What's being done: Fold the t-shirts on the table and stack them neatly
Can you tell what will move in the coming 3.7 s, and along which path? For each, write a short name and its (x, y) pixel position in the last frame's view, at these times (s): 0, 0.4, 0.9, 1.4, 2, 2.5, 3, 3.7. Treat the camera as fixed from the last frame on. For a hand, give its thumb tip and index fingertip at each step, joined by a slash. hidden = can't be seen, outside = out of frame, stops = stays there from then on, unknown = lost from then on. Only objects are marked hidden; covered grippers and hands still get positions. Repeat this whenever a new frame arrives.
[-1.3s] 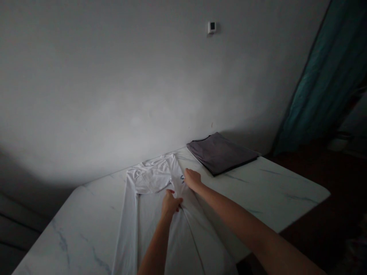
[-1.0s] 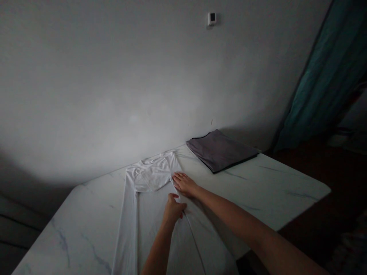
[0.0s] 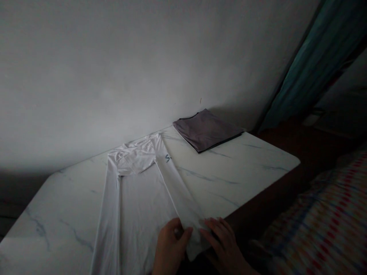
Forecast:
white long-sleeved t-shirt: (143, 202) (143, 206) (144, 210) (147, 206) (147, 197) (147, 186) (142, 178) (147, 184)
left hand: (191, 226)/(186, 233) (194, 235)/(185, 223) (192, 250)/(173, 229) (165, 171)/(170, 165) (167, 167)/(168, 156) (157, 159)/(155, 151) (160, 160)/(155, 150) (153, 160)/(155, 152)
right hand: (209, 247)/(202, 232) (209, 243)/(197, 234) (211, 257)/(203, 257) (167, 199)/(163, 182) unknown

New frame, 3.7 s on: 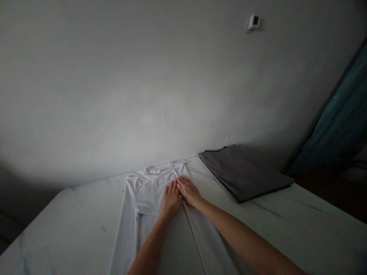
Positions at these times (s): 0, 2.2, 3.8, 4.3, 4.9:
white long-sleeved t-shirt: (167, 229) (162, 225) (158, 197) (162, 216) (174, 263)
right hand: (178, 184)/(176, 179) (211, 205)/(208, 212) (194, 190)/(198, 193) (213, 219)/(213, 216) (208, 265)/(194, 247)

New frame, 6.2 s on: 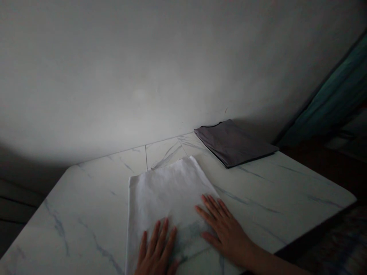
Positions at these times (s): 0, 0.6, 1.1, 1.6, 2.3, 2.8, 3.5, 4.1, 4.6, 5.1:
left hand: (173, 256)/(176, 231) (155, 187)/(157, 175) (132, 180)/(131, 174) (133, 178)/(130, 180) (135, 176)/(131, 179) (134, 178)/(134, 177) (157, 185)/(156, 173) (148, 185)/(142, 175) (164, 205)/(164, 190) (143, 232)/(143, 214)
right hand: (202, 232)/(196, 208) (170, 183)/(168, 170) (191, 160)/(191, 156) (185, 162)/(189, 161) (190, 162)/(195, 160) (191, 162)/(193, 159) (170, 181)/(170, 169) (185, 170)/(186, 159) (167, 196)/(166, 183) (195, 191)/(194, 176)

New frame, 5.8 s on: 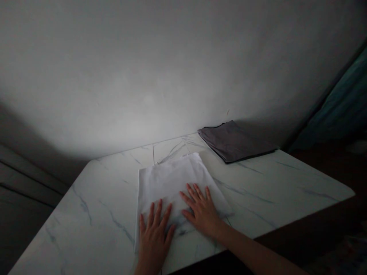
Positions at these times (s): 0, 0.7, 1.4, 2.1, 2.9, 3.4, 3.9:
white long-sleeved t-shirt: (177, 199) (177, 195) (172, 187) (173, 189) (175, 192) (172, 183) (178, 169)
left hand: (171, 225)/(170, 205) (175, 190)/(175, 172) (147, 170)/(147, 165) (141, 169)/(144, 169) (149, 173)/(149, 166) (147, 171)/(142, 172) (142, 153)/(137, 158)
right hand: (182, 211)/(179, 192) (175, 187)/(168, 175) (191, 152)/(190, 147) (197, 152)/(195, 152) (187, 161)/(186, 155) (193, 158)/(197, 156) unknown

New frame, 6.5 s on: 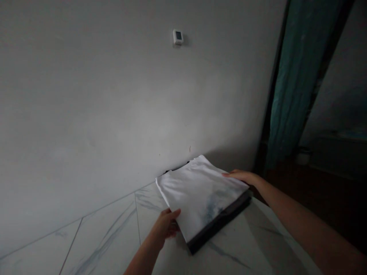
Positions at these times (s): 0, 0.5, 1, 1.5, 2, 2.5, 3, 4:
white long-sleeved t-shirt: (198, 192) (196, 190) (199, 194) (199, 196) (198, 192) (198, 196) (194, 201) (200, 195)

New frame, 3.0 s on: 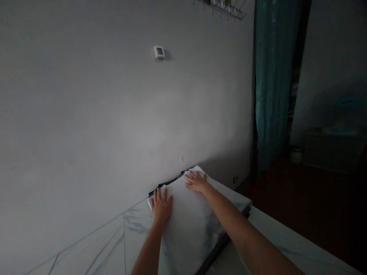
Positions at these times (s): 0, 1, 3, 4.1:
left hand: (171, 198)/(165, 189) (210, 254)/(207, 227) outside outside/(147, 256)
right hand: (184, 185)/(185, 176) (206, 222)/(200, 208) (216, 192)/(216, 192) (210, 200)/(207, 187)

